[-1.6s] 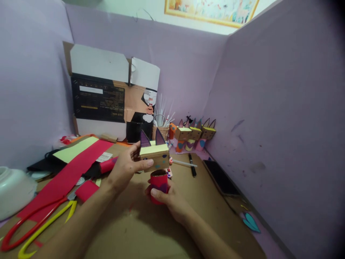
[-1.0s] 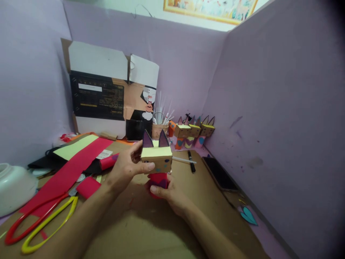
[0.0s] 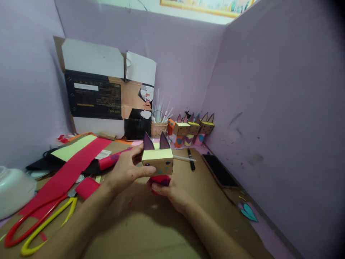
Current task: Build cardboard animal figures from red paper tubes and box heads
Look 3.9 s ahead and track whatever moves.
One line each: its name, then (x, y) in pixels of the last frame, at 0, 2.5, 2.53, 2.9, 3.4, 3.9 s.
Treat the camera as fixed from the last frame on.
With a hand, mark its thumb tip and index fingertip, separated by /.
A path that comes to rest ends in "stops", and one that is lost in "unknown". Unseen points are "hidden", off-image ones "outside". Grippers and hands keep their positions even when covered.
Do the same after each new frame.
cardboard box animal head with purple ears: (158, 161) (155, 159) (154, 159) (159, 158) (146, 153) (169, 167)
red paper tube with purple heart: (160, 183) (163, 174) (163, 174) (167, 179) (150, 180) (162, 192)
left hand: (158, 169)/(156, 146) (153, 157)/(144, 142) (153, 157)/(144, 142) (160, 175)/(159, 158) (159, 175)/(159, 171) (171, 197)/(169, 193)
right hand: (150, 186)/(150, 182) (154, 183)/(155, 169) (153, 184)/(155, 170) (158, 194)/(157, 179) (158, 212)/(150, 183) (171, 176)/(168, 153)

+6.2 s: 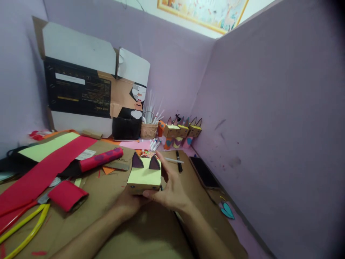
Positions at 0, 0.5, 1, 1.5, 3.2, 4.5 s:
cardboard box animal head with purple ears: (145, 178) (146, 172) (134, 162) (138, 165) (139, 193) (159, 162)
red paper tube with purple heart: hidden (144, 194) (144, 187) (147, 191) (117, 215) (134, 175)
left hand: (153, 195)/(154, 177) (136, 186)/(137, 147) (132, 160)/(139, 150) (135, 165)/(142, 154) (134, 166)/(140, 174) (124, 177)/(133, 165)
right hand: (142, 197)/(155, 150) (143, 190)/(158, 150) (141, 201)/(133, 183) (136, 201)/(136, 193) (147, 210)/(140, 170) (161, 173)/(157, 167)

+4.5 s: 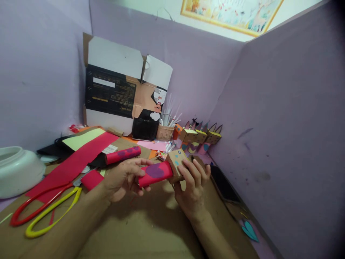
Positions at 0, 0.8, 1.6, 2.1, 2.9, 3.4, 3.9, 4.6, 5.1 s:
cardboard box animal head with purple ears: (180, 164) (172, 162) (179, 182) (177, 186) (172, 186) (175, 181) (175, 186) stops
red paper tube with purple heart: (155, 173) (147, 166) (152, 180) (150, 181) (146, 183) (148, 174) (150, 182) (152, 184) (152, 185)
left hand: (147, 174)/(154, 163) (150, 172)/(150, 158) (152, 184)/(156, 168) (151, 159)/(152, 174) (147, 157)/(143, 178) (151, 195)/(157, 158) (150, 192)/(156, 176) (153, 193)/(157, 181) (152, 192)/(158, 179)
right hand: (180, 176)/(177, 169) (202, 170)/(207, 161) (183, 199)/(175, 171) (177, 197)/(174, 182) (172, 199)/(173, 189) (180, 190)/(172, 178) (178, 196)/(170, 186) stops

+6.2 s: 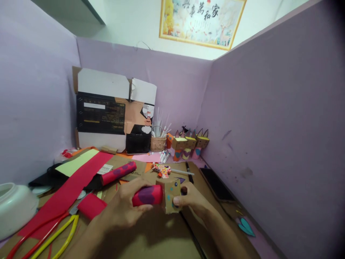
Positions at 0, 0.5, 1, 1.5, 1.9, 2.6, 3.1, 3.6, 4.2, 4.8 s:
cardboard box animal head with purple ears: (170, 195) (170, 193) (170, 195) (169, 195) (171, 196) (167, 195) (166, 196) (167, 195) (169, 193) (168, 189)
red paper tube with purple heart: (148, 196) (147, 195) (146, 194) (147, 196) (147, 198) (144, 192) (144, 197) (143, 195) (145, 195) (142, 191)
left hand: (149, 203)/(152, 189) (148, 202)/(152, 188) (147, 203)/(150, 186) (149, 205)/(151, 189) (148, 206)/(152, 190) (146, 204)/(144, 165) (145, 205)/(149, 187) (147, 202)/(148, 188) (148, 204)/(149, 187) (140, 179)/(142, 178)
right hand: (173, 202)/(166, 194) (174, 202)/(166, 195) (172, 200)/(165, 196) (172, 201)/(168, 199) (172, 202)/(166, 200) (171, 190)/(165, 192) (169, 196)/(164, 196) (166, 199)/(159, 199) (169, 198)/(164, 198) (168, 199)/(168, 178)

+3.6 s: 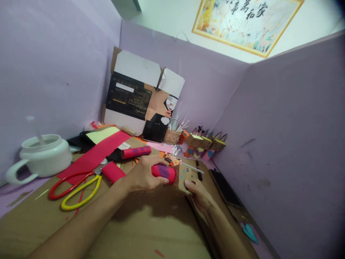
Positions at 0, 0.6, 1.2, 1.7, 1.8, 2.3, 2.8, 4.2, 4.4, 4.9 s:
cardboard box animal head with purple ears: (185, 179) (187, 178) (185, 174) (177, 183) (177, 183) (180, 180) (183, 175) (175, 170) (171, 166) (166, 161)
red paper tube with purple heart: (164, 173) (166, 173) (162, 170) (158, 180) (158, 181) (157, 175) (173, 159) (157, 154) (155, 152) (150, 147)
left hand: (167, 179)/(169, 168) (167, 181)/(170, 167) (165, 158)/(162, 159) (165, 177)/(157, 182) (165, 177)/(157, 181) (162, 160)/(160, 164) (159, 157)/(158, 141) (157, 156)/(155, 142) (156, 153)/(152, 139) (151, 149)/(148, 136)
right hand: (184, 182)/(173, 182) (186, 182)/(178, 182) (182, 184)/(185, 166) (180, 190)/(180, 167) (180, 191)/(179, 168) (179, 188)/(180, 167) (192, 173)/(181, 174) (190, 179)/(178, 178) (199, 166)/(194, 169) (206, 164)/(205, 165)

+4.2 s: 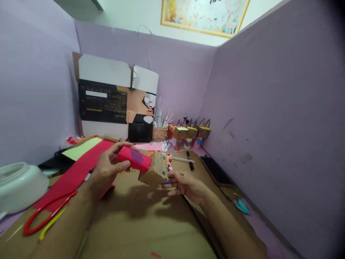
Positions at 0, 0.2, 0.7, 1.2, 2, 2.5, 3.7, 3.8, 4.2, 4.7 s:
cardboard box animal head with purple ears: (155, 170) (151, 167) (145, 162) (137, 161) (140, 172) (142, 178) (142, 182) stops
red paper tube with purple heart: (134, 158) (131, 156) (126, 152) (116, 152) (127, 162) (132, 166) (134, 168) stops
colorful patterned hot glue gun: (169, 162) (169, 162) (169, 162) (169, 162) (189, 156) (175, 177) (168, 170) (167, 168) (167, 166) (166, 161)
left hand: (133, 160)/(131, 146) (131, 158)/(128, 144) (126, 154)/(123, 142) (118, 151)/(114, 140) (128, 164)/(127, 148) (136, 170)/(136, 154) (135, 174)/(139, 157) stops
right hand: (174, 174)/(164, 176) (184, 159)/(181, 162) (194, 154)/(194, 155) (171, 156)/(177, 166) (182, 168)/(180, 164) (172, 189)/(169, 187) (167, 181)/(171, 184) (167, 181)/(170, 183) (167, 176)/(168, 178) (167, 171)/(169, 173)

